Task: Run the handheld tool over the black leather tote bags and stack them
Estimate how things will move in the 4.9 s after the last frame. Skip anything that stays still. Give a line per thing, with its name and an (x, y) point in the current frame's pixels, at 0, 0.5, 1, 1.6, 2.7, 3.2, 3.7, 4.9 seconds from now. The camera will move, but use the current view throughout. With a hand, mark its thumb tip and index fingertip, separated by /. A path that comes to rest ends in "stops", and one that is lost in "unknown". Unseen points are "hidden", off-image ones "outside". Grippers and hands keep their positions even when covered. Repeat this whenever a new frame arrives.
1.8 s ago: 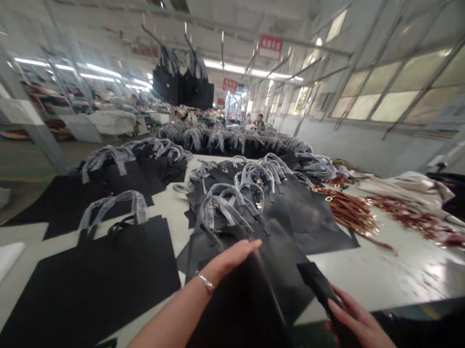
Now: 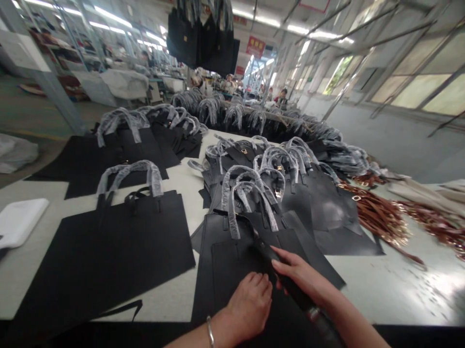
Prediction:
black handheld tool with hose: (282, 273) (263, 275) (254, 272) (282, 259) hidden hidden (296, 275) (295, 267)
black leather tote bag: (258, 295) (258, 295) (258, 295) (253, 284) (247, 261) (231, 281) (127, 270) (129, 269)
black leather tote bag: hidden hidden hidden hidden hidden hidden (269, 273) (262, 286)
left hand: (273, 302)/(275, 288) (270, 312)/(274, 299) (268, 313)/(268, 306) (253, 216)/(255, 223) (230, 242)/(227, 231) (208, 226)/(206, 223) (197, 210)/(198, 203) (261, 244)/(262, 239)
right hand: (273, 262)/(268, 249) (256, 275)/(248, 257) (250, 272)/(242, 254) (286, 266)/(286, 247) unknown

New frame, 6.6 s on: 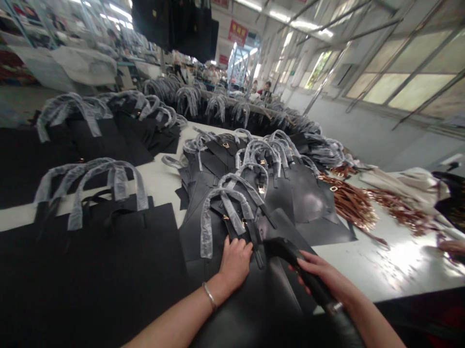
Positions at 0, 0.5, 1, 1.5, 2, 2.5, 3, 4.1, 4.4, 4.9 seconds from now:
black handheld tool with hose: (299, 264) (311, 253) (261, 284) (254, 284) (232, 289) (226, 282) (203, 285) (219, 289) (214, 281) (223, 287)
black leather tote bag: (247, 295) (247, 295) (247, 295) (247, 295) (224, 335) (219, 325) (214, 326) (232, 336) (232, 339) (225, 331)
left hand: (250, 250)/(253, 247) (249, 250)/(253, 248) (230, 307)/(239, 295) (231, 312)/(239, 292) (197, 271)/(197, 266) (193, 281)/(178, 256) (176, 288)/(165, 275) (220, 332)/(220, 314) (218, 329)/(219, 319) (187, 273)/(193, 272)
right hand: (296, 259)/(291, 255) (304, 249)/(300, 239) (260, 298)/(258, 268) (248, 291)/(250, 266) (223, 300)/(224, 270) (219, 286)/(217, 267) (196, 298)/(196, 271) (218, 305)/(220, 276) (201, 284)/(205, 261) (218, 302)/(222, 272)

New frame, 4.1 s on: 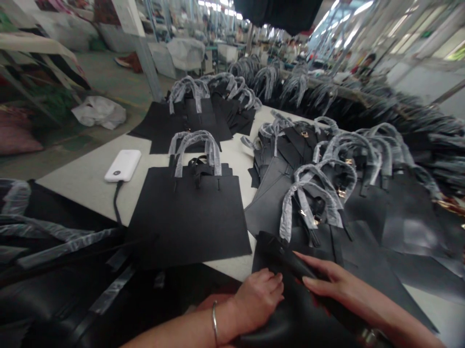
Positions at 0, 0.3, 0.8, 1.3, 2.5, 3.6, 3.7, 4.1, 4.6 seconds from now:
black handheld tool with hose: (296, 266) (293, 257) (301, 266) (303, 269) (303, 261) (302, 262) (305, 255) (322, 267) (336, 294)
black leather tote bag: (305, 309) (308, 312) (308, 302) (312, 306) (313, 302) (310, 304) (309, 303) (310, 308) (309, 297)
left hand: (284, 299)/(285, 285) (285, 296)/(283, 289) (261, 239)/(264, 241) (264, 237)/(260, 239) (267, 240)/(267, 239) (267, 238)/(267, 231) (265, 237)/(266, 232) (261, 246)/(264, 250) (311, 220)/(314, 225)
right hand: (302, 278)/(291, 256) (286, 254)/(279, 237) (302, 276)/(294, 254) (306, 279)/(295, 255) (302, 267)/(289, 241) (304, 267)/(290, 242) (302, 255)/(291, 233) (327, 275)/(315, 250) (340, 314)/(335, 276)

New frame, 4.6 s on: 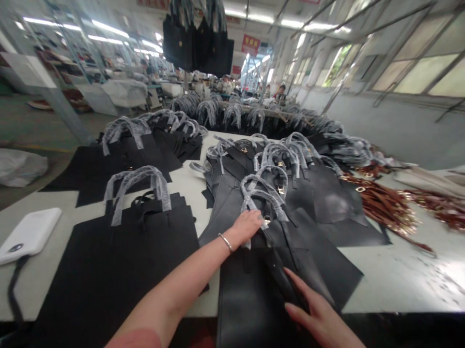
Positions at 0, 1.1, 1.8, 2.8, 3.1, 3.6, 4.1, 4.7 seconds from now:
black handheld tool with hose: (285, 284) (298, 295) (302, 279) (296, 287) (294, 303) (359, 296) outside (360, 340)
black leather tote bag: (265, 300) (274, 317) (271, 321) (271, 323) (272, 322) (267, 287) (268, 287) (257, 286)
left hand: (259, 224)/(262, 228) (263, 246)/(263, 256) (266, 269)/(271, 270) (263, 272)/(261, 258) (267, 281)/(267, 256) (238, 234)/(232, 216) (255, 232)/(256, 219) (265, 234)/(262, 228)
right hand: (287, 302)/(284, 268) (298, 308)/(292, 272) (299, 283)/(297, 260) (296, 304)/(293, 271) (298, 327)/(289, 285) (351, 295)/(349, 272) (378, 347)/(376, 323) (359, 347)/(355, 317)

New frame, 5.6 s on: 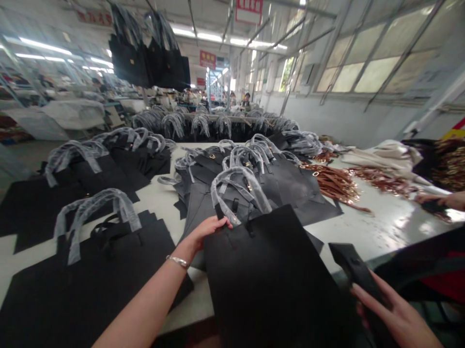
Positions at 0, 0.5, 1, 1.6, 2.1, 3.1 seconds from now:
black handheld tool with hose: (360, 276) (297, 266) (292, 253) (272, 265) (262, 274) (219, 266)
black leather tote bag: (272, 285) (264, 291) (256, 293) stops
left hand: (231, 217)/(228, 225) (261, 277)/(267, 263) (262, 277)/(266, 264) (265, 292)/(270, 279) (264, 307)/(266, 303) (262, 312)/(259, 315)
right hand: (351, 284)/(356, 269) (292, 267)/(291, 253) (282, 248)/(284, 236) (268, 266)/(263, 252) (260, 282)/(256, 262) (208, 269)/(206, 264)

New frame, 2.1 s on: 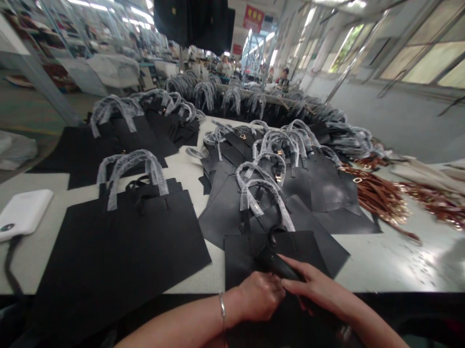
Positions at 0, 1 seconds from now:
black handheld tool with hose: (285, 273) (243, 252)
left hand: (279, 302)/(280, 298) (275, 305)/(272, 306)
right hand: (284, 281)/(278, 257) (233, 253)/(228, 245)

